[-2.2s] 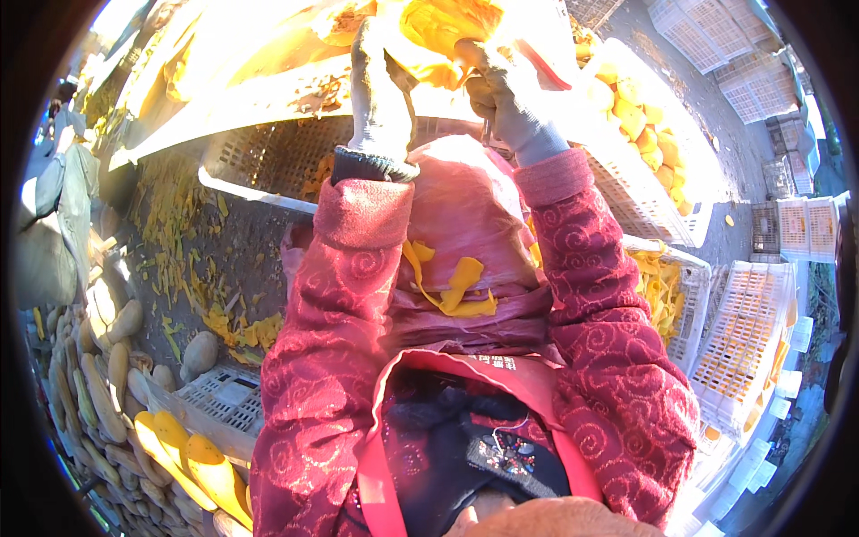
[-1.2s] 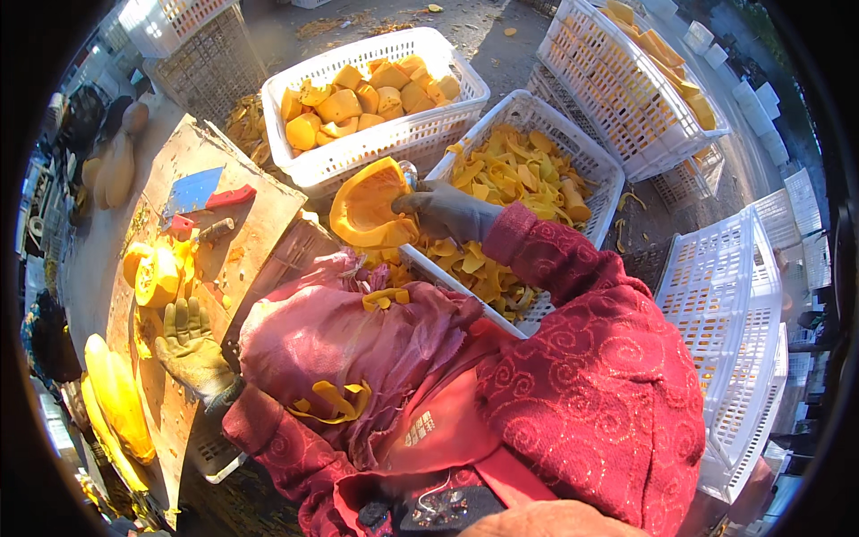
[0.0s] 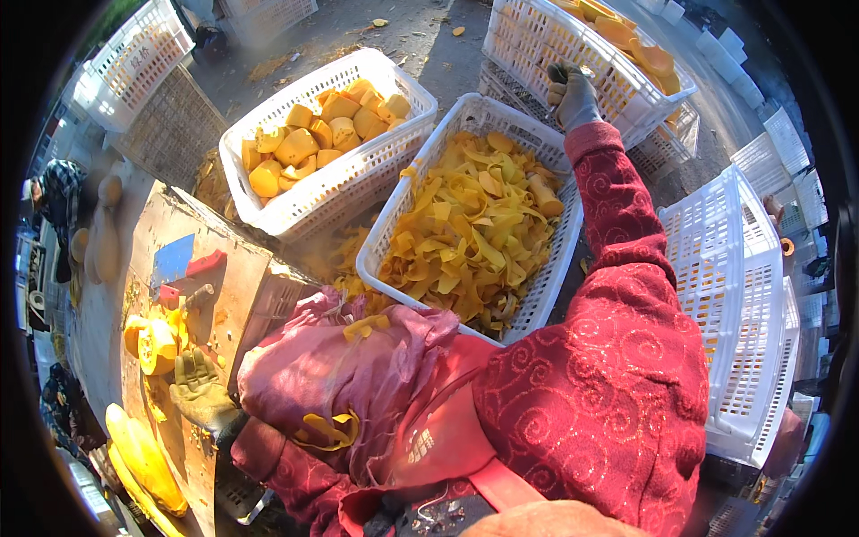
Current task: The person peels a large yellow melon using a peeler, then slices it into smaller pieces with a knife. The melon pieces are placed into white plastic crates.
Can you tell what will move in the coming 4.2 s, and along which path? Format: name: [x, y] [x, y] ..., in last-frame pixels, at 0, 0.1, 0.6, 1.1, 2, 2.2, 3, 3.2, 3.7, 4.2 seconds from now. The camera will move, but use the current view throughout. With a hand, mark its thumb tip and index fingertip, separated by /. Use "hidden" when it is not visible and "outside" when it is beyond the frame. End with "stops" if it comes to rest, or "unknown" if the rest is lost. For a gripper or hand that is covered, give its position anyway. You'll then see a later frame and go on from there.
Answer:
orange melon half: [156, 348] [156, 348] [156, 348] [156, 348] [156, 348] [156, 348] [171, 360] [172, 363] [192, 374] [195, 366]
metal spoon: [581, 72] [533, 96] [315, 208] [286, 267] [306, 263] [311, 261] [306, 249] [300, 260] [297, 267] [219, 357]
left hand: [170, 379]/[178, 351] [170, 385]/[177, 356] [165, 389]/[171, 358] [182, 478]/[179, 462] [221, 439]/[214, 435] [217, 454]/[208, 452] [152, 392]/[155, 399] [158, 392]/[158, 394] [186, 409]/[161, 423] [180, 393]/[159, 387]
right hand: [569, 60]/[563, 66] [515, 86]/[507, 94] [318, 224]/[317, 238] [299, 287]/[302, 294] [311, 278]/[318, 288] [315, 275]/[323, 285] [313, 269]/[316, 281] [310, 279]/[313, 292] [305, 287]/[309, 298] [226, 357]/[242, 363]

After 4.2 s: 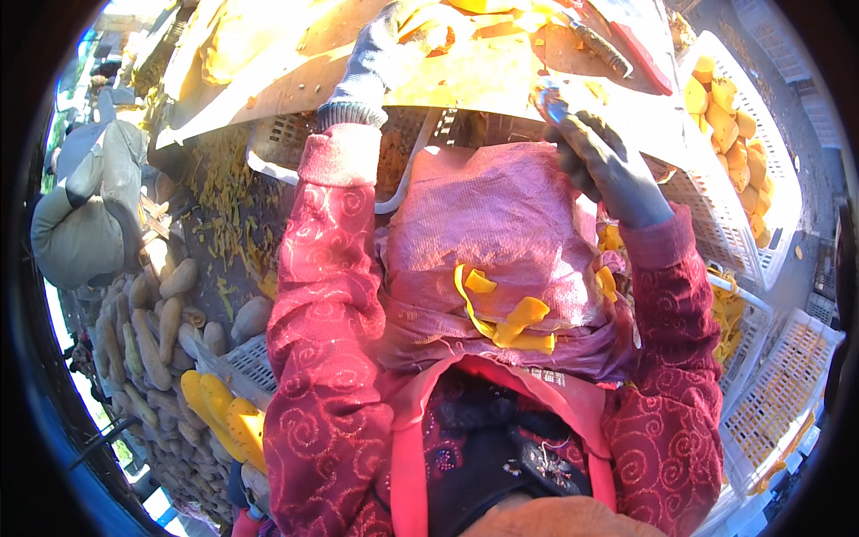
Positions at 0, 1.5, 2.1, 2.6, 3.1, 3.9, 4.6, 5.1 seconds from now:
orange melon half: [432, 32] [418, 23] [418, 16] [412, 9] [406, 11] [420, 36] [417, 35] [425, 33]
metal spoon: [553, 105] [448, 45] [453, 36] [430, 34] [453, 30] [448, 52] [449, 35] [469, 36]
left hand: [434, 32]/outside [415, 3]/outside [415, 2]/outside [397, 8]/outside [396, 25]/[388, 2] [423, 3]/outside [412, 2]/outside [410, 2]/outside
right hand: [567, 124]/[549, 138] [444, 44]/[433, 68] [455, 32]/[450, 57] [436, 37]/[430, 58] [456, 37]/[453, 64] [438, 51]/[439, 86] [434, 32]/[428, 34] [467, 42]/[462, 70]

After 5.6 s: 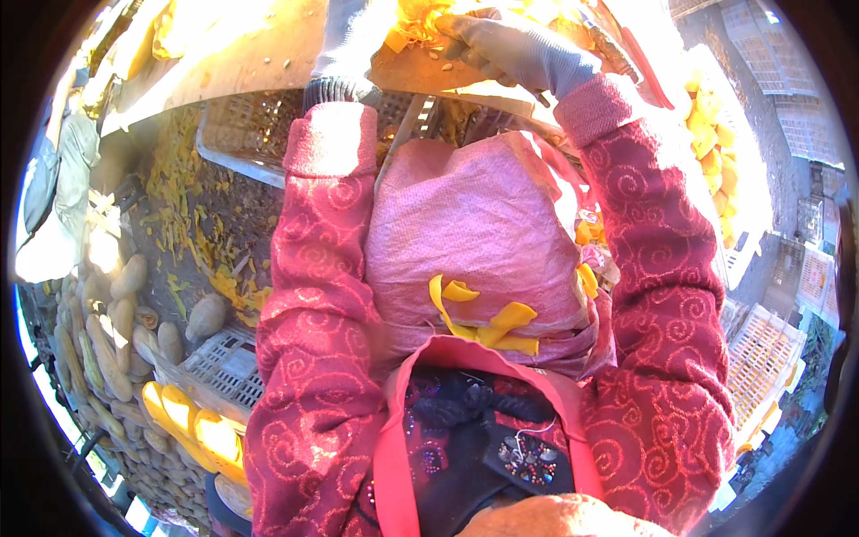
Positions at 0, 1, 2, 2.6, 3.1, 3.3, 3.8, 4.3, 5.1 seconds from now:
orange melon half: [413, 8] [398, 9] [394, 4] outside [398, 5] [404, 6] [399, 8] outside [391, 8]
metal spoon: [463, 20] [445, 13] outside [483, 8] outside outside outside outside outside
left hand: outside [372, 8]/[371, 1] [375, 6]/[382, 13] [385, 5]/outside [368, 6]/outside [375, 6]/outside [366, 10]/outside [371, 17]/[361, 5] [358, 13]/[352, 2]
right hand: [440, 27]/[437, 55] [433, 23]/[445, 57] outside/[421, 16] [479, 9]/[485, 44] outside/[475, 26] outside/[474, 20] outside/[473, 20] outside outside/[462, 2]

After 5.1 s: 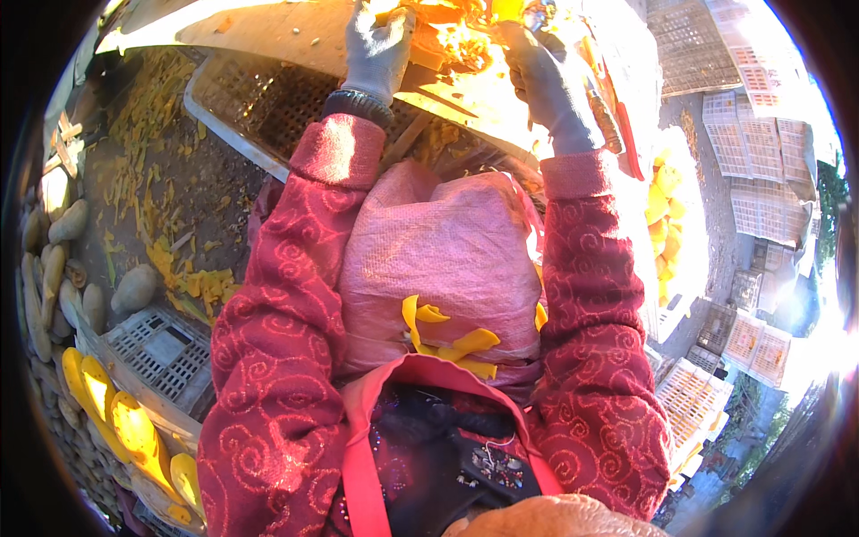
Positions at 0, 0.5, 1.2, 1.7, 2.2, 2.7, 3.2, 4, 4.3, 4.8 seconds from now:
orange melon half: [423, 24] [419, 27] [398, 21] [394, 20] [378, 12] [389, 20] [390, 17] [376, 19] stops
metal spoon: [534, 17] [476, 14] [493, 17] [459, 19] [516, 6] [453, 18] [459, 13] [521, 24] [442, 20] [484, 14]
left hand: [392, 18]/[389, 5] [384, 20]/[380, 2] [363, 18]/[350, 1] [359, 19]/[344, 2] [357, 12]/outside [363, 2]/outside [356, 3]/outside [362, 2]/outside [343, 10]/outside [346, 6]/outside
right hand: [502, 33]/[493, 42] [466, 25]/[449, 19] [466, 25]/[481, 46] [441, 38]/[432, 51] [545, 13]/[521, 14] [419, 35]/[426, 52] [432, 35]/[427, 46] [518, 23]/[500, 36] [411, 38]/[428, 56] [451, 55]/[427, 50]

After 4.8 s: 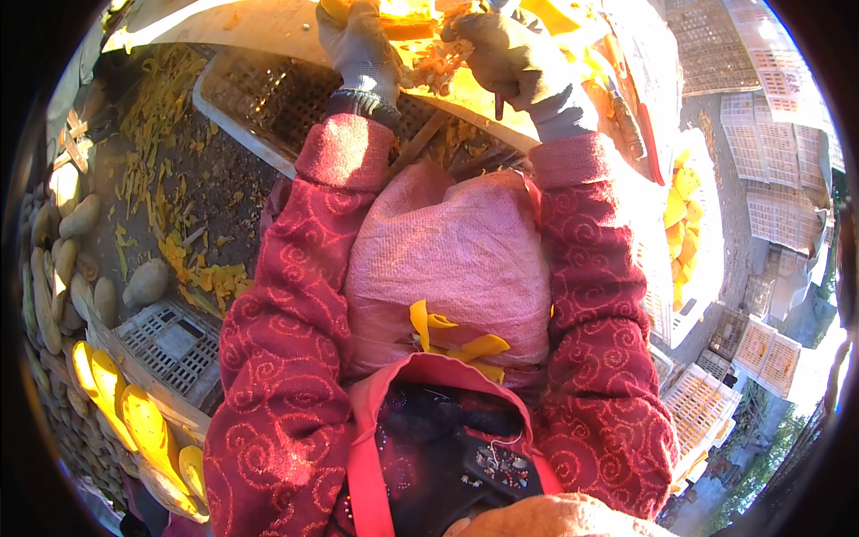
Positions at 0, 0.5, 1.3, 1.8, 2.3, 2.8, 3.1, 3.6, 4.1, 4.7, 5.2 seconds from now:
orange melon half: [392, 16] [384, 17] [384, 18] [391, 29] [260, 28] [205, 67] [224, 45] [269, 4] [270, 21] [290, 27] [308, 33]
metal spoon: [498, 9] [564, 33] [531, 21] [495, 62] [479, 40] [406, 41] [386, 50] [395, 18] [513, 13] [466, 28] [470, 20]
clump of melon pulp and seeds: [439, 64] [478, 49] [475, 74] [468, 89] [430, 63] [385, 80] [362, 96] [379, 85] [472, 78] [358, 76] hidden
left hand: [354, 2]/outside [344, 22]/[344, 10] outside [339, 5]/outside [241, 27]/[229, 15] [193, 58]/[181, 51] [206, 53]/[192, 49] [218, 46]/[202, 44] [237, 39]/[223, 41] [209, 70]/[191, 66] [268, 37]/[256, 22]
right hand: [464, 52]/[439, 47] outside [541, 25]/[522, 32] [477, 102]/[490, 88] [452, 32]/[422, 44] [396, 100]/[403, 86] [382, 101]/[382, 82] [406, 83]/[400, 63] [506, 56]/[499, 47] [441, 47]/[438, 56] [446, 52]/[438, 65]

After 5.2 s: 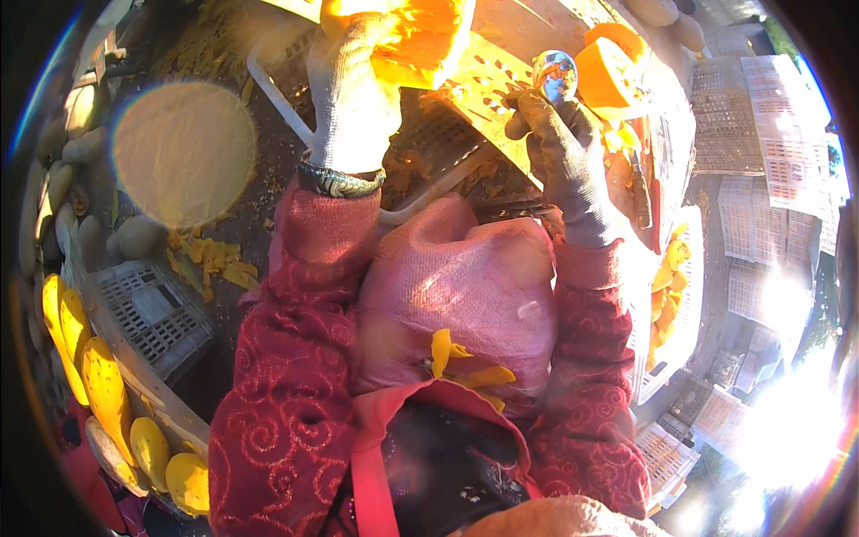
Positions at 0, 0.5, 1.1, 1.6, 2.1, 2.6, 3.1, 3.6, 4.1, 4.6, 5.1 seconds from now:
orange melon half: [405, 35] [524, 86] [568, 137] [597, 240] [622, 380] [628, 452] [650, 523] [650, 523] hidden hidden hidden
metal spoon: [554, 78] [607, 105] [634, 177] [636, 261] [633, 400] [618, 470] [644, 500] [668, 334] [639, 207] [620, 153] [632, 160]
left hand: [373, 23]/[361, 2] [506, 75]/[501, 44] [511, 79]/[522, 66] [517, 112]/[533, 96] [511, 101]/[516, 84] [487, 79]/[498, 66] [482, 78]/[495, 63] [494, 95]/[506, 77] [509, 140]/[522, 119] [532, 142]/[539, 126] [553, 73]/[548, 65]
right hand: [526, 100]/[512, 108] [552, 108]/[539, 105] [611, 194]/[608, 164] [612, 273]/[604, 257] [627, 394]/[621, 382] [620, 466]/[613, 462] [654, 491]/[653, 483] [657, 334]/[644, 327] [607, 220]/[597, 209] [607, 152]/[584, 150] [626, 162]/[600, 154]

